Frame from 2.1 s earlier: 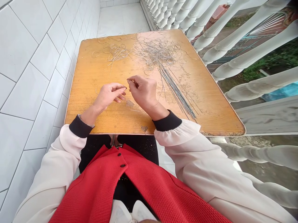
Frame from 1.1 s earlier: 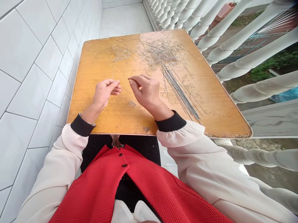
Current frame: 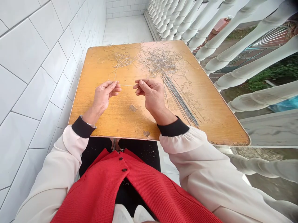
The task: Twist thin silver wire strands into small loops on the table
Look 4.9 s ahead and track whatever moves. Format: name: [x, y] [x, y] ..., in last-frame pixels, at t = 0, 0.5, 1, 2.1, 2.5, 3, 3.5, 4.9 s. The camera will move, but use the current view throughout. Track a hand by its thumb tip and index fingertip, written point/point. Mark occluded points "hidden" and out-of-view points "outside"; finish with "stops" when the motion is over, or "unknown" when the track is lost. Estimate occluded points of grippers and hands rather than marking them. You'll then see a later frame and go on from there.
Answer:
thin silver wire strand: [127, 85] [134, 86] [130, 87] [131, 82] [131, 82] [135, 97] [130, 93] [130, 94]
left hand: [118, 79]/[118, 83] [124, 92]/[129, 87] [126, 83]/[128, 91] [122, 80]/[124, 91] [122, 88]/[123, 89] [132, 96]/[131, 102] [128, 94]/[130, 102] [130, 93]/[133, 101]
right hand: [137, 77]/[134, 84] [150, 70]/[143, 75] [146, 76]/[138, 81] [142, 80]/[141, 82] [144, 72]/[143, 86] [135, 86]/[136, 85] [131, 90]/[130, 92] [135, 92]/[130, 98]

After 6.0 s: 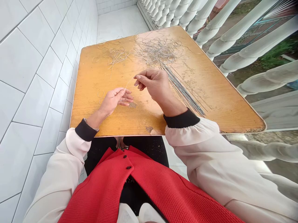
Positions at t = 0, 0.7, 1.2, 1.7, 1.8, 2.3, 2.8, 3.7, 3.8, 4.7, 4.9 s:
thin silver wire strand: [130, 84] [130, 84] [124, 83] [122, 84] [122, 85] [127, 86] [130, 88] [131, 90] [131, 90] [119, 81] [114, 82]
left hand: [127, 86]/[130, 94] [123, 88]/[127, 94] [115, 88]/[120, 91] [114, 86]/[119, 91] [116, 86]/[119, 92] [121, 89]/[123, 92] [124, 92]/[124, 95] [126, 96]/[124, 96] [126, 96]/[125, 97] [108, 79]/[108, 83] [106, 74]/[105, 80]
right hand: [131, 75]/[135, 80] [143, 70]/[145, 71] [151, 65]/[154, 65] [147, 66]/[153, 53] [137, 74]/[140, 67] [132, 79]/[136, 83] [133, 73]/[135, 78] [133, 74]/[135, 78] [133, 74]/[136, 76] [131, 88]/[126, 89] [123, 95]/[119, 95]

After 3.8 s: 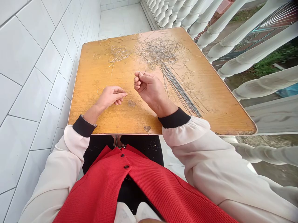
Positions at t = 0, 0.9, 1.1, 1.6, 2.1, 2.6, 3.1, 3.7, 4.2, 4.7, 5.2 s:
thin silver wire strand: [131, 89] [120, 79] [115, 79] [114, 79] [115, 72] [114, 75] [118, 79] [115, 72] [123, 83] [122, 86] [122, 86]
left hand: [126, 94]/[125, 95] [109, 77]/[108, 81] [107, 71]/[106, 77] [104, 66]/[111, 74] [112, 73]/[118, 77] [115, 73]/[118, 80] [120, 81]/[121, 87] [116, 76]/[119, 83] [120, 86]/[124, 90] [121, 88]/[123, 94] [120, 84]/[122, 90]
right hand: [135, 72]/[137, 75] [131, 86]/[127, 87] [123, 93]/[118, 93] [119, 98]/[113, 97] [117, 95]/[113, 97] [119, 98]/[118, 102] [128, 86]/[123, 86] [130, 75]/[125, 79] [129, 85]/[123, 84] [129, 91]/[121, 91] [129, 90]/[120, 90]

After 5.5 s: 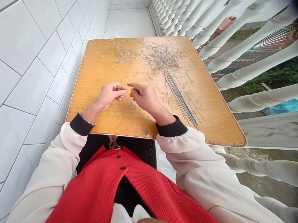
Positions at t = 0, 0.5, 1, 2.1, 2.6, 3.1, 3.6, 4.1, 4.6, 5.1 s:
thin silver wire strand: [128, 89] [127, 85] [124, 78] [125, 88] [125, 84] [128, 87] [134, 75] [128, 84] [127, 86] [128, 81]
left hand: [126, 91]/[126, 91] [127, 88]/[126, 91] [124, 89]/[124, 92] [126, 92]/[121, 95] [126, 88]/[122, 90] [129, 90]/[127, 92] [134, 86]/[129, 92] [128, 84]/[124, 89] [125, 84]/[122, 89] [125, 86]/[123, 89]
right hand: [132, 91]/[124, 86] [127, 90]/[125, 88] [127, 95]/[122, 92] [125, 95]/[127, 100] [126, 92]/[126, 98] [127, 87]/[126, 89] [122, 87]/[130, 97] [126, 87]/[126, 90] [127, 87]/[126, 86] [129, 83]/[130, 86]

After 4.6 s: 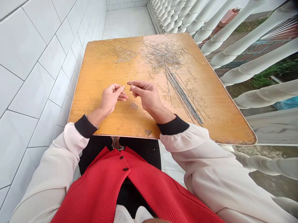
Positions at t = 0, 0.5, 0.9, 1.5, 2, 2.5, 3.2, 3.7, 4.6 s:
thin silver wire strand: [127, 86] [129, 81] [129, 86] [127, 86] [127, 86] [122, 90] [127, 83] [128, 84] [128, 80]
left hand: [125, 85]/[122, 90] [125, 86]/[123, 90] [123, 85]/[122, 89] [124, 86]/[123, 89] [127, 82]/[124, 87] [120, 82]/[119, 85] [124, 83]/[121, 87] [126, 84]/[122, 87] [120, 83]/[117, 85]
right hand: [127, 87]/[127, 86] [129, 83]/[131, 86] [134, 89]/[128, 85] [128, 88]/[127, 87] [126, 93]/[129, 95] [121, 102]/[122, 101] [126, 84]/[132, 89] [127, 86]/[129, 87] [133, 80]/[133, 86]

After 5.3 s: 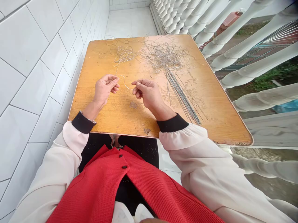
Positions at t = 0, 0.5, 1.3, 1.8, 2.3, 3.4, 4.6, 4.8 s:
thin silver wire strand: [125, 82] [119, 88] [122, 90] [124, 93] [123, 88] [124, 91] [126, 82] [126, 82]
left hand: [119, 78]/[117, 80] [117, 78]/[119, 80] [122, 83]/[123, 90] [121, 86]/[122, 88] [120, 83]/[119, 85] [126, 87]/[124, 89] [123, 87]/[120, 87] [124, 87]/[120, 87]
right hand: [131, 82]/[133, 85] [123, 88]/[123, 91] [125, 86]/[127, 83] [124, 86]/[129, 90] [121, 90]/[125, 93] [124, 87]/[129, 93] [125, 87]/[124, 91] [128, 89]/[122, 90]

